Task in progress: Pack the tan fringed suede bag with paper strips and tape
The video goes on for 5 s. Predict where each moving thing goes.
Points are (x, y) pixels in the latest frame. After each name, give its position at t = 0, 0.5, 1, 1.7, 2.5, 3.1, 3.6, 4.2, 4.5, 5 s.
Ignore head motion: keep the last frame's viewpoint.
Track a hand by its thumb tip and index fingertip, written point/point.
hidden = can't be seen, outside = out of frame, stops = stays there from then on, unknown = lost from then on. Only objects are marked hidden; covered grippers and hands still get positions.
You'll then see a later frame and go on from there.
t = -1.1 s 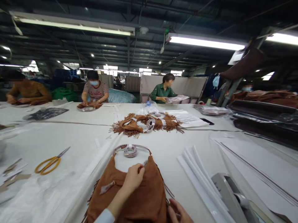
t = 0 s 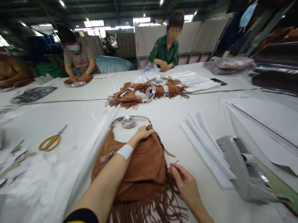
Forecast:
tan fringed suede bag: (137, 170) (132, 172) (131, 171) (132, 167) (130, 171) (131, 168) (133, 166) (131, 169) (131, 168) (130, 171)
left hand: (154, 130)/(150, 130) (116, 196)/(117, 178) (130, 201)/(127, 177) (140, 169)/(139, 172) (103, 209)/(109, 200) (132, 217)/(130, 211) outside/(120, 215) outside/(118, 215) outside/(111, 222) (134, 221)/(137, 217)
right hand: (172, 168)/(170, 165) (151, 216)/(138, 211) (168, 199)/(164, 188) (150, 171)/(148, 167) (148, 207)/(135, 204) (145, 213)/(141, 212) (152, 207)/(149, 203) (155, 222)/(146, 216) (145, 222)/(143, 217) outside

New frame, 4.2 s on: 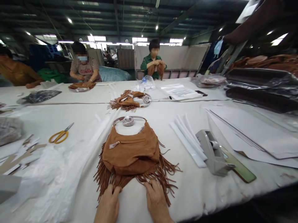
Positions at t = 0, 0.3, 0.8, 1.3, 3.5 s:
tan fringed suede bag: (132, 154) (133, 152) (134, 153) (134, 154) (144, 147)
left hand: (113, 197)/(121, 189) (108, 200)/(116, 193) (135, 187)/(137, 186) (128, 187)/(134, 180) (112, 183)/(115, 184)
right hand: (150, 188)/(144, 184) (143, 188)/(142, 185) (143, 191)/(141, 195) (150, 182)/(144, 178) unknown

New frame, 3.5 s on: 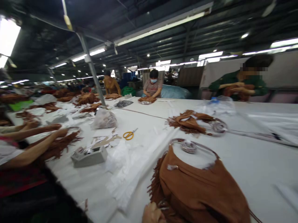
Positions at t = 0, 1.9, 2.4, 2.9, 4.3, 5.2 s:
tan fringed suede bag: (198, 192) (192, 186) (192, 186) (192, 186) (185, 175) (183, 175)
long white paper strip: hidden hidden (129, 146) (171, 221) outside outside
left hand: (160, 215)/(162, 219) (141, 149)/(138, 149) (135, 135)/(137, 139) outside (157, 219)/(166, 204) (163, 211)/(164, 204)

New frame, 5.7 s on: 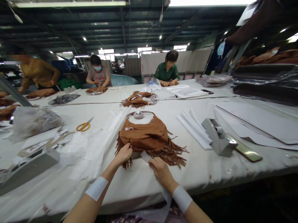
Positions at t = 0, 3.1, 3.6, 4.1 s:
tan fringed suede bag: (144, 136) hidden (148, 143) (145, 138)
long white paper strip: (165, 195) hidden (137, 161) (138, 166)

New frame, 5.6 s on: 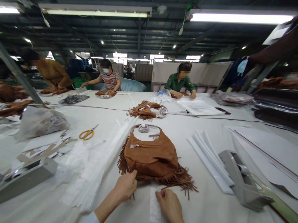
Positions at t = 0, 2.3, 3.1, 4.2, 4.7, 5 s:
long white paper strip: (155, 206) (149, 213) (153, 197) stops
left hand: (133, 179)/(135, 177) (149, 189)/(146, 167) (161, 171)/(162, 159) (164, 157)/(155, 159) (163, 154)/(155, 160) (157, 163)/(157, 165)
right hand: (160, 191)/(160, 199) (153, 203)/(154, 217) (179, 191)/(179, 192) (168, 157)/(166, 158) (162, 170)/(161, 162) (169, 169)/(169, 169)

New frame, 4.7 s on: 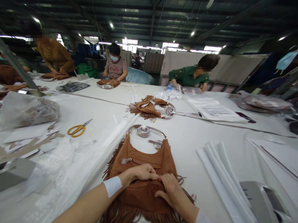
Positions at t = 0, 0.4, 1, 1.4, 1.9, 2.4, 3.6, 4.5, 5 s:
tan fringed suede bag: (144, 180) (146, 179) (147, 177) (145, 175) (147, 176) (145, 174) (141, 170) (145, 176) (144, 179)
left hand: (161, 176)/(150, 179) (152, 183)/(152, 185) (149, 185)/(154, 183) (150, 180)/(157, 177) (150, 183)/(157, 178) (150, 182)/(158, 177) (135, 172)/(137, 171) (137, 180)/(143, 172) outside/(146, 199)
right hand: (158, 193)/(158, 182) (167, 196)/(167, 197) outside/(146, 188) (155, 191)/(149, 190) (155, 208)/(155, 188) (146, 209)/(147, 188) (124, 194)/(123, 183) (132, 209)/(133, 197) (162, 220)/(161, 200)

